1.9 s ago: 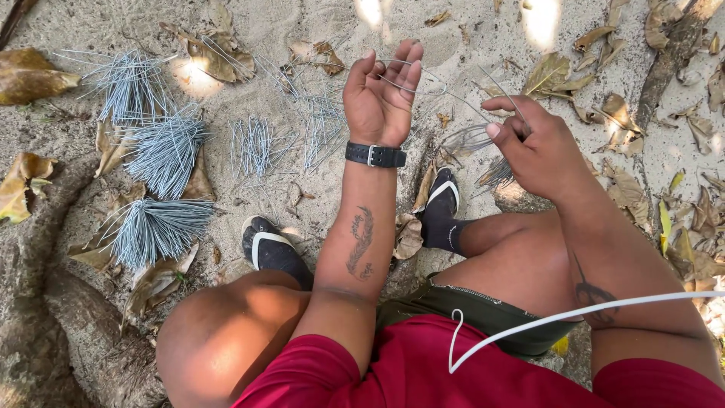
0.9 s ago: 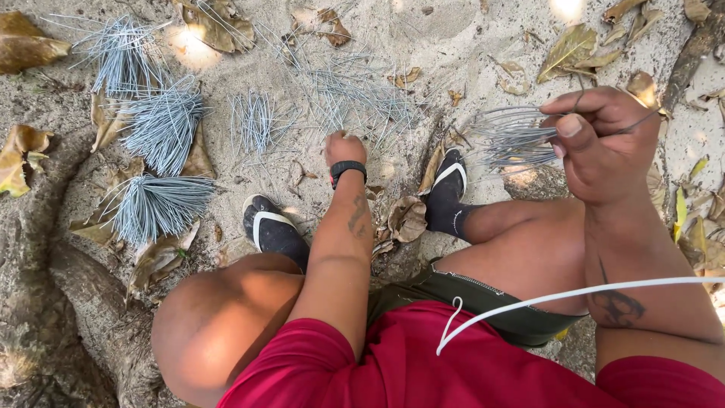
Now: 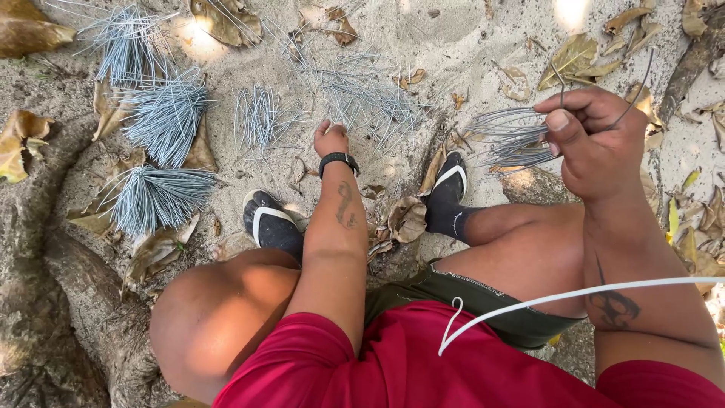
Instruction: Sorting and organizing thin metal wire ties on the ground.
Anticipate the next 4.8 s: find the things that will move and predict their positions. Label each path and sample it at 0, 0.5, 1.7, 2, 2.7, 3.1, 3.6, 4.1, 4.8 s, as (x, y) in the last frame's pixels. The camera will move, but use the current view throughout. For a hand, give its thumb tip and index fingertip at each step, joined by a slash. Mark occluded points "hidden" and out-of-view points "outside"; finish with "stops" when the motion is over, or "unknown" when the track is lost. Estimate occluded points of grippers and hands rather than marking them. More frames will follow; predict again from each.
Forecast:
bunch of wire ties on a bent wire loop: (517, 138) (514, 147) (515, 144) (513, 139) (509, 148) (507, 150) (500, 156) (509, 139) (507, 140)
thin wire tie: (332, 117) (368, 84) hidden hidden hidden hidden hidden hidden hidden
thin wire tie: hidden hidden hidden hidden (414, 56) (446, 79) hidden hidden hidden
left hand: (338, 126)/(327, 119) (377, 96)/(381, 92) (403, 119)/(404, 119) (396, 131)/(393, 137) (425, 75)/(421, 79) (453, 95)/(454, 90) (457, 142)/(457, 105) (361, 144)/(335, 126) (356, 107)/(356, 98)
right hand: (553, 115)/(546, 109) (535, 125)/(529, 117) (552, 110)/(554, 76) (546, 112)/(542, 87) (522, 123)/(513, 115) (518, 127)/(508, 116) (531, 132)/(518, 126) (542, 121)/(539, 124) (528, 123)/(528, 121)

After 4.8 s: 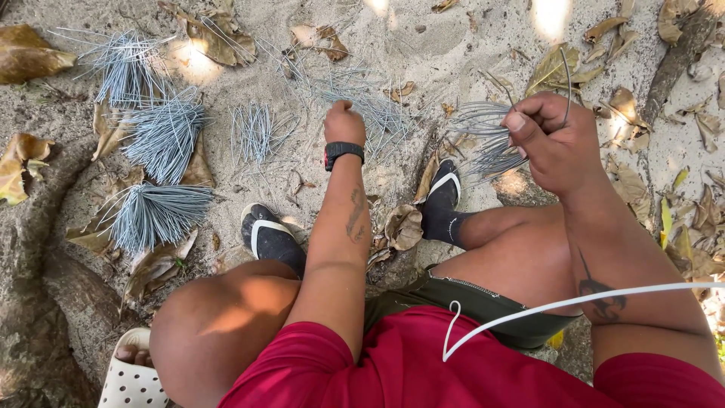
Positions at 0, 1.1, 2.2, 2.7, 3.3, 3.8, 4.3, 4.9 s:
bunch of wire ties on a bent wire loop: (492, 138) (484, 149) (482, 140) (479, 139) (477, 144) (477, 144) (477, 147) (478, 150)
thin wire tie: (351, 104) (437, 87) hidden hidden hidden hidden hidden hidden
thin wire tie: hidden hidden hidden hidden hidden hidden (408, 66) (422, 95)
left hand: (349, 113)/(349, 105) (405, 60)/(444, 32) (436, 102)/(435, 94) (369, 170)/(349, 154) (364, 176)/(356, 173) (389, 141)/(386, 129) (413, 74)/(410, 77) (424, 78)/(430, 56)
right hand: (511, 121)/(511, 120) (492, 128)/(490, 133) (523, 109)/(520, 113) (506, 115)/(508, 116) (496, 117)/(496, 122) (496, 118)/(496, 121) (494, 128)/(494, 126) (491, 131)/(489, 129)

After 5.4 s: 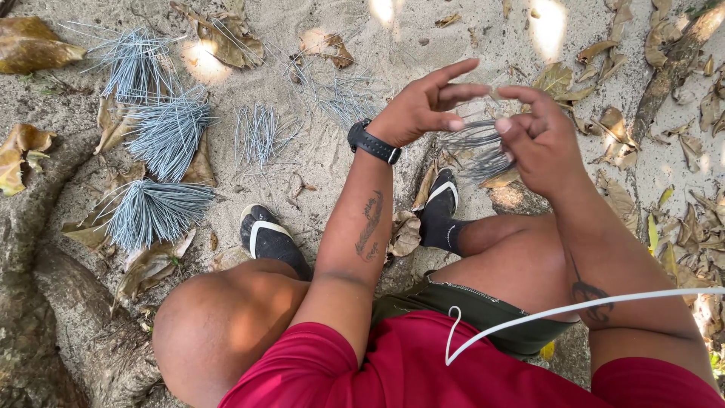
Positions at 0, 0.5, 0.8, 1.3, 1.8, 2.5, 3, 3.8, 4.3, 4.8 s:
bunch of wire ties on a bent wire loop: (480, 147) (493, 144) (490, 144) (484, 147) (478, 154) (510, 174) (517, 153) (518, 161) (497, 151) (542, 174)
thin wire tie: hidden hidden (360, 144) (387, 128) (456, 88) hidden hidden hidden hidden hidden
left hand: (460, 124)/(468, 62) (379, 173)/(367, 154) (357, 147)/(350, 147) (380, 87)/(379, 101) (442, 79)/(423, 96) (429, 98)/(424, 89) (370, 187)/(358, 155) (368, 168)/(371, 166) (388, 190)/(391, 195) (361, 164)/(357, 167)
right hand: (501, 124)/(501, 95) (534, 127)/(523, 121) (526, 131)/(518, 125) (506, 131)/(500, 124) (491, 133)/(484, 129) (580, 153)/(569, 132) (575, 138)/(560, 132) (571, 136)/(562, 135) (549, 124)/(540, 120) (608, 144)/(595, 141)

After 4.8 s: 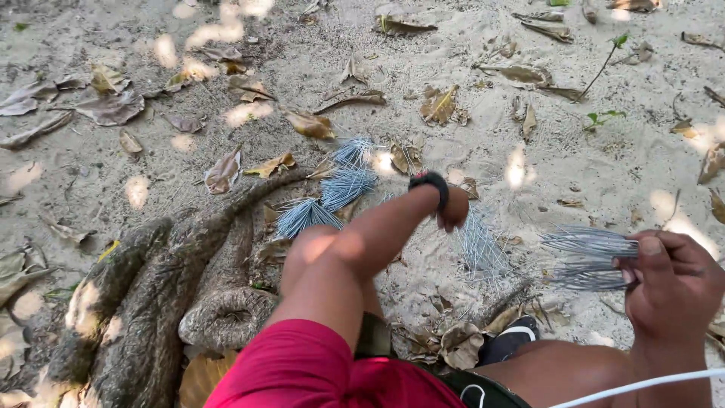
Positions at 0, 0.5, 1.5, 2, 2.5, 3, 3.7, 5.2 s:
bunch of wire ties on a bent wire loop: (591, 257) (577, 276) (611, 248) (612, 267) (626, 246) (600, 232) (569, 247) (574, 237)
left hand: (451, 232)/(448, 233) (494, 232)/(501, 231) (460, 220)/(456, 220) (436, 260)/(428, 260) (420, 261)/(415, 262) (517, 189)/(511, 194) (520, 148)/(537, 177) (502, 184)/(490, 178)
right hand: (649, 244)/(640, 242) (635, 260)/(625, 254) (656, 238)/(645, 237) (655, 271)/(649, 271) (654, 241)/(648, 240) (612, 214)/(610, 214) (576, 226)/(572, 227) (606, 216)/(613, 196)

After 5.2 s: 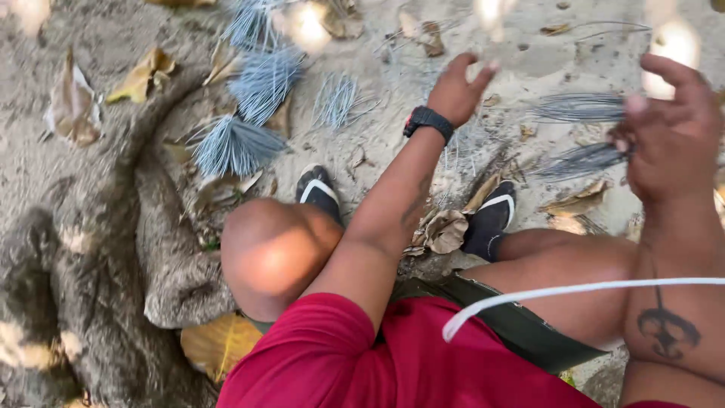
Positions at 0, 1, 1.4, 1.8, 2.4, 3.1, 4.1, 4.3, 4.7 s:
bunch of wire ties on a bent wire loop: (589, 134) (657, 119) (641, 135) (596, 135) (582, 121) (594, 121) (571, 141) (575, 149) (592, 130)
thin wire tie: hidden hidden hidden (560, 52) (557, 33) (578, 53) hidden hidden hidden
left hand: (492, 68)/(475, 58) (433, 128)/(435, 122) (505, 80)/(504, 73) (566, 48)/(558, 39) (556, 34)/(574, 17) (559, 77)/(585, 24) (459, 137)/(453, 123) (462, 126)/(447, 119) (525, 58)/(532, 42)
right hand: (635, 99)/(648, 64) (654, 122)/(647, 112) (639, 133)/(635, 121) (615, 112)/(614, 94) (600, 98)/(598, 83) (634, 83)/(626, 56) (621, 125)/(599, 120) (638, 135)/(611, 126) (608, 101)/(598, 95)

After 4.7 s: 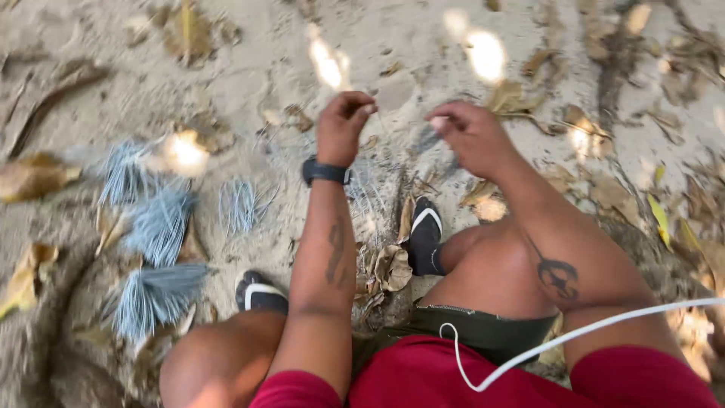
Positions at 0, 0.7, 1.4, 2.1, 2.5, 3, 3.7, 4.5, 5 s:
bunch of wire ties on a bent wire loop: (438, 147) (420, 149) (416, 147) (400, 170) (386, 177) (386, 179) (377, 183) (401, 178) (406, 176)
small pile of wire ties: (240, 205) (240, 205) (240, 205) (240, 205) (220, 197) (200, 198) (154, 236) stops
thin wire tie: (382, 125) (364, 117) (380, 129) hidden hidden hidden hidden hidden hidden
thin wire tie: hidden hidden hidden hidden hidden hidden (262, 168) (309, 144) (376, 108)
left hand: (368, 112)/(365, 99) (363, 103)/(357, 71) (385, 114)/(381, 89) (249, 198)/(224, 197) (256, 190)/(262, 197) (256, 188)/(234, 194) (266, 188)/(262, 182) (344, 134)/(347, 128) (334, 133)/(334, 137)
right hand: (436, 124)/(428, 122) (425, 130)/(417, 123) (422, 123)/(417, 122) (421, 144)/(419, 140) (403, 158)/(399, 148) (402, 161)/(396, 151) (385, 176)/(380, 163) (405, 159)/(400, 142) (413, 154)/(410, 130)

